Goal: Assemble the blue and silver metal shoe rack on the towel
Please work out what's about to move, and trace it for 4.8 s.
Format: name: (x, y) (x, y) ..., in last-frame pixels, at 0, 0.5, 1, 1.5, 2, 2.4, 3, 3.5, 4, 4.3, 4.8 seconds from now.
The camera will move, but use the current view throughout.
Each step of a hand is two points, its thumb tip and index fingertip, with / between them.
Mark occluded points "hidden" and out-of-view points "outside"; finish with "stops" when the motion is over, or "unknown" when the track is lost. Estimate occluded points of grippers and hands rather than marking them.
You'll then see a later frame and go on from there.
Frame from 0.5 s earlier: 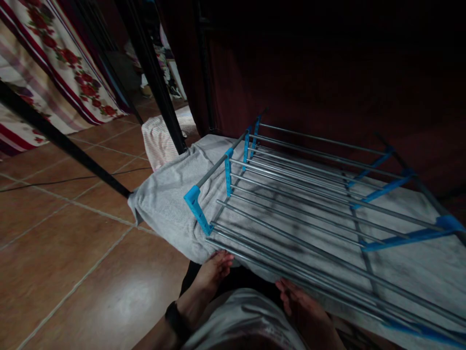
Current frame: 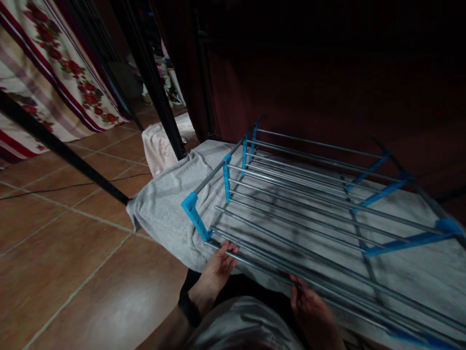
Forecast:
silver metal rod: (299, 286) (303, 286) (308, 286) (306, 282) (296, 282) (296, 281) (292, 281) (292, 281) (295, 283) (295, 283) (293, 278)
right hand: (292, 299)/(284, 285) (290, 286)/(278, 282) (271, 276)/(263, 258) (275, 269)/(261, 256) (266, 279)/(250, 264) (261, 270)/(248, 257) (259, 270)/(248, 258) (254, 266)/(247, 258) (256, 268)/(244, 256) (250, 254)/(244, 246) (241, 249)/(237, 250)

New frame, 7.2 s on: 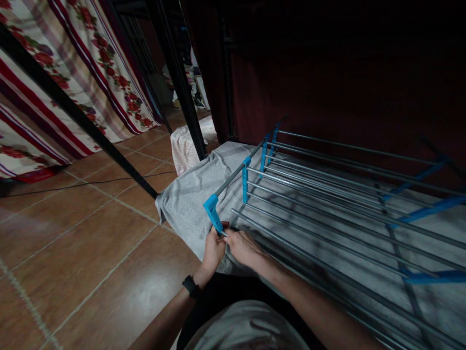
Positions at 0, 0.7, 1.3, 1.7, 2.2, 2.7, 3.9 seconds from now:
blue and silver metal shoe rack: (325, 229) (312, 218) (329, 228) (327, 225) stops
left hand: (224, 239)/(227, 226) (225, 226)/(221, 212) (204, 210)/(223, 211) (204, 212)/(222, 216) (203, 213)/(220, 212) (202, 212)/(222, 215) (194, 204)/(214, 201)
right hand: (225, 238)/(222, 239) (261, 246)/(262, 243) (256, 244)/(254, 243) (242, 238)/(241, 236) (222, 222)/(221, 220) (221, 226)/(221, 225) (241, 225)/(241, 218)

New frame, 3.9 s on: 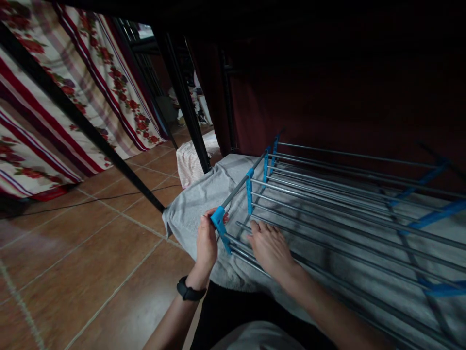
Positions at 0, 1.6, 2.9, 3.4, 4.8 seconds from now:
left hand: (202, 217)/(220, 213) (212, 212)/(224, 211) (230, 231)/(233, 211) (229, 230)/(233, 207) (225, 201)/(235, 211)
right hand: (248, 237)/(248, 230) (226, 231)/(223, 232) (230, 234)/(228, 241) (230, 235)/(223, 239) (229, 232)/(222, 231)

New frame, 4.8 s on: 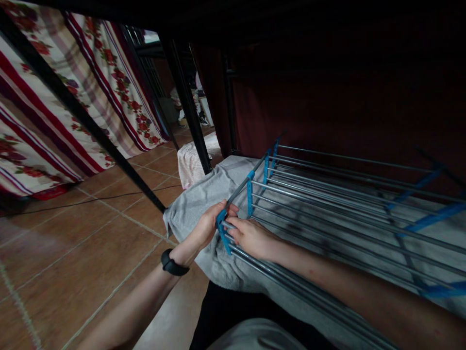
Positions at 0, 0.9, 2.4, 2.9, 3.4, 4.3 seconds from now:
blue and silver metal shoe rack: (329, 239) (331, 230) (351, 217) (332, 223) (329, 235) (332, 231)
right hand: (230, 231)/(223, 230) (267, 249)/(264, 250) (346, 288)/(358, 292) (350, 292)/(348, 283) (329, 288)/(307, 265) (338, 293)/(310, 272)

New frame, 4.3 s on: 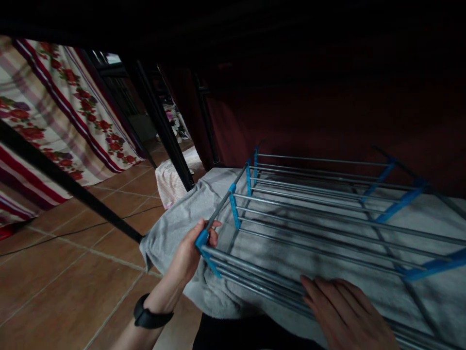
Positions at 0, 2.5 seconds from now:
blue and silver metal shoe rack: (315, 239) (352, 220)
right hand: (329, 307)/(301, 286) outside

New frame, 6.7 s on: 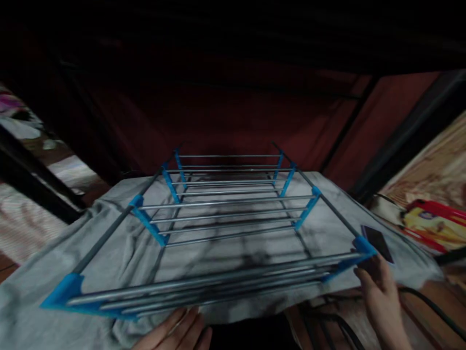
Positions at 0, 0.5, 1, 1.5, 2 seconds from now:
blue and silver metal shoe rack: (232, 216) (239, 211) stops
right hand: (358, 267)/(361, 251) (331, 237)/(326, 234) (342, 251)/(340, 250) (340, 275)/(336, 259) (338, 270)/(336, 267)

